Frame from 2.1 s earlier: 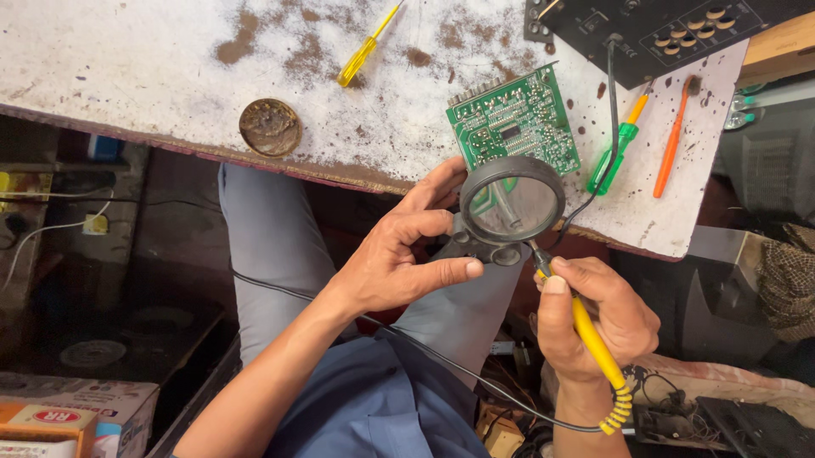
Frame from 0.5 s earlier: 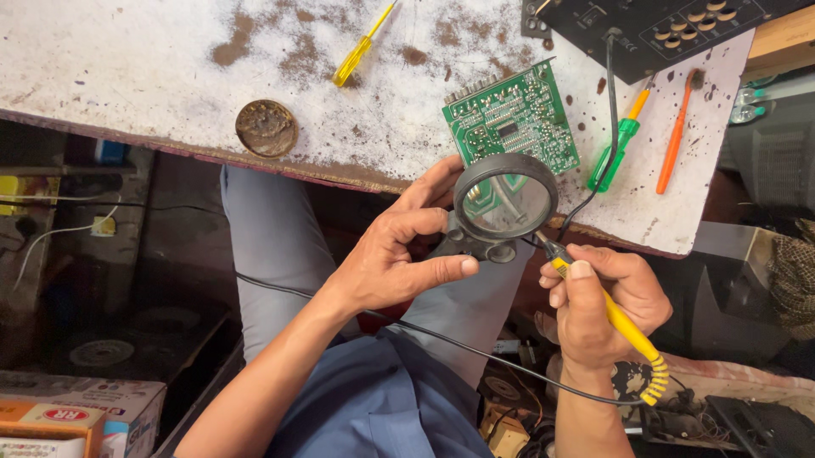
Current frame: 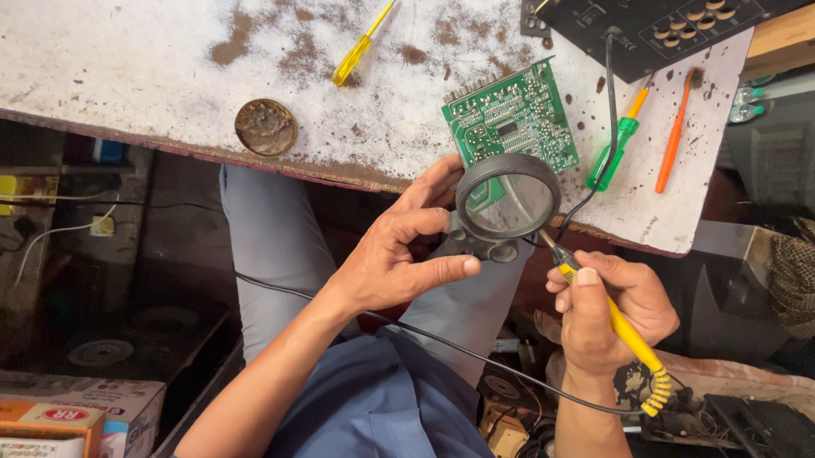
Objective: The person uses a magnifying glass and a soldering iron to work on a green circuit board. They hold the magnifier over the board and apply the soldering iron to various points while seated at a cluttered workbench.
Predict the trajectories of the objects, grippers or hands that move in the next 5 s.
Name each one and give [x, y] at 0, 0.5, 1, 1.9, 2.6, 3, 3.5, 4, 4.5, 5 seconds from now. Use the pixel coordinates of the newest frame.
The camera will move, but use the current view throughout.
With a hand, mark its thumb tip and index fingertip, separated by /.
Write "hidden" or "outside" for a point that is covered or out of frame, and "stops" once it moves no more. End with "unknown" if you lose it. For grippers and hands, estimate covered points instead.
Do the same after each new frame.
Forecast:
black magnifying glass: [506, 202] [506, 205] [504, 184] [495, 191] [495, 191] [494, 193] [495, 191] stops
yellow soldering iron: [599, 300] [600, 299] [605, 293] [607, 249] [612, 247] [610, 253] [598, 269] [592, 269] [602, 275] [600, 272]
left hand: [471, 273]/[462, 246] [472, 274]/[460, 249] [475, 258]/[477, 227] [465, 264]/[472, 226] [463, 264]/[466, 235] [463, 265]/[471, 225] [467, 265]/[467, 235] [468, 264]/[467, 238] [469, 264]/[460, 243] [468, 267]/[472, 233]
right hand: [591, 268]/[589, 263] [593, 268]/[587, 266] [610, 267]/[600, 256] [603, 220]/[589, 226] [608, 219]/[595, 226] [607, 226]/[596, 233] [597, 235]/[584, 239] [594, 234]/[573, 243] [604, 243]/[590, 246] [601, 237]/[584, 241]

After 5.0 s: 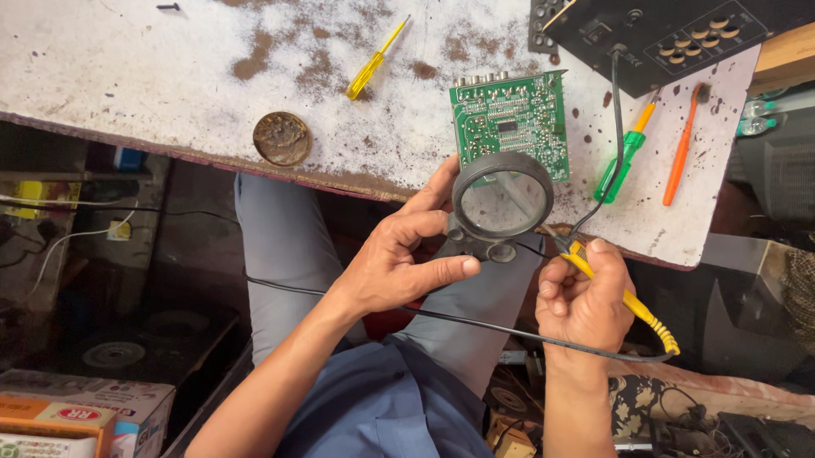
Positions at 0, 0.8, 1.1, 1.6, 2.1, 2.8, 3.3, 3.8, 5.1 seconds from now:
yellow soldering iron: [604, 279] [603, 279] [610, 281] [604, 278] [604, 278] [607, 277] [615, 282] [610, 283] [603, 300]
left hand: [470, 272]/[474, 239] [467, 272]/[470, 243] [471, 268]/[466, 244] [468, 275]/[472, 239] [469, 273]/[467, 245] [471, 273]/[469, 243] [469, 274]/[475, 235] [471, 275]/[459, 252] [473, 281]/[472, 249]
right hand: [604, 244]/[587, 248] [604, 245]/[587, 249] [611, 247]/[595, 249] [605, 246]/[593, 246] [606, 246]/[590, 248] [607, 245]/[590, 247] [614, 248]/[600, 249] [612, 250]/[591, 256] [612, 266]/[593, 269]

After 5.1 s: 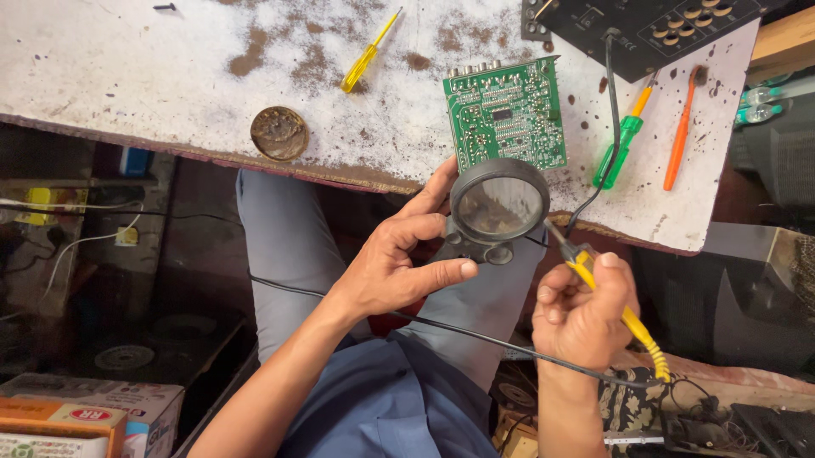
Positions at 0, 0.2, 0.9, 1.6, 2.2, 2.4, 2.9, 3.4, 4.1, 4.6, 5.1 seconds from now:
yellow soldering iron: [602, 291] [604, 290] [599, 293] [600, 289] [592, 278] stops
right hand: [611, 258]/[592, 261] [612, 258]/[595, 263] [602, 262]/[588, 266] [606, 259]/[592, 263] [595, 249]/[581, 256] [589, 245]/[575, 251] [596, 246]/[579, 254] [589, 250]/[572, 256] [592, 248]/[571, 257] [596, 248]/[578, 256] [589, 246]/[575, 251]

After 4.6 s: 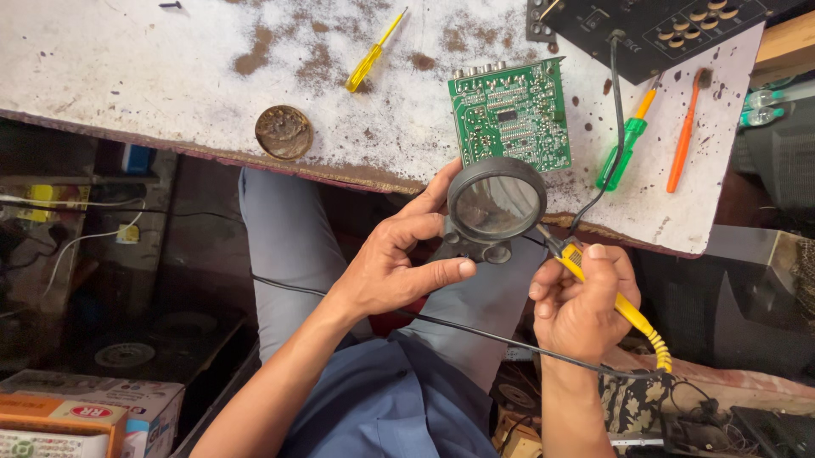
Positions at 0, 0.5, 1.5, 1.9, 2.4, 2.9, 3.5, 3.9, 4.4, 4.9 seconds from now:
yellow soldering iron: [596, 282] [591, 279] [591, 272] [593, 274] [590, 270] [588, 264] [588, 262] [591, 269] stops
right hand: [600, 249]/[583, 257] [594, 247]/[579, 252] [594, 243]/[578, 247] [599, 242]/[583, 247] [595, 238]/[575, 244] [593, 232]/[576, 239] [592, 231]/[579, 235] [594, 237]/[578, 243] stops

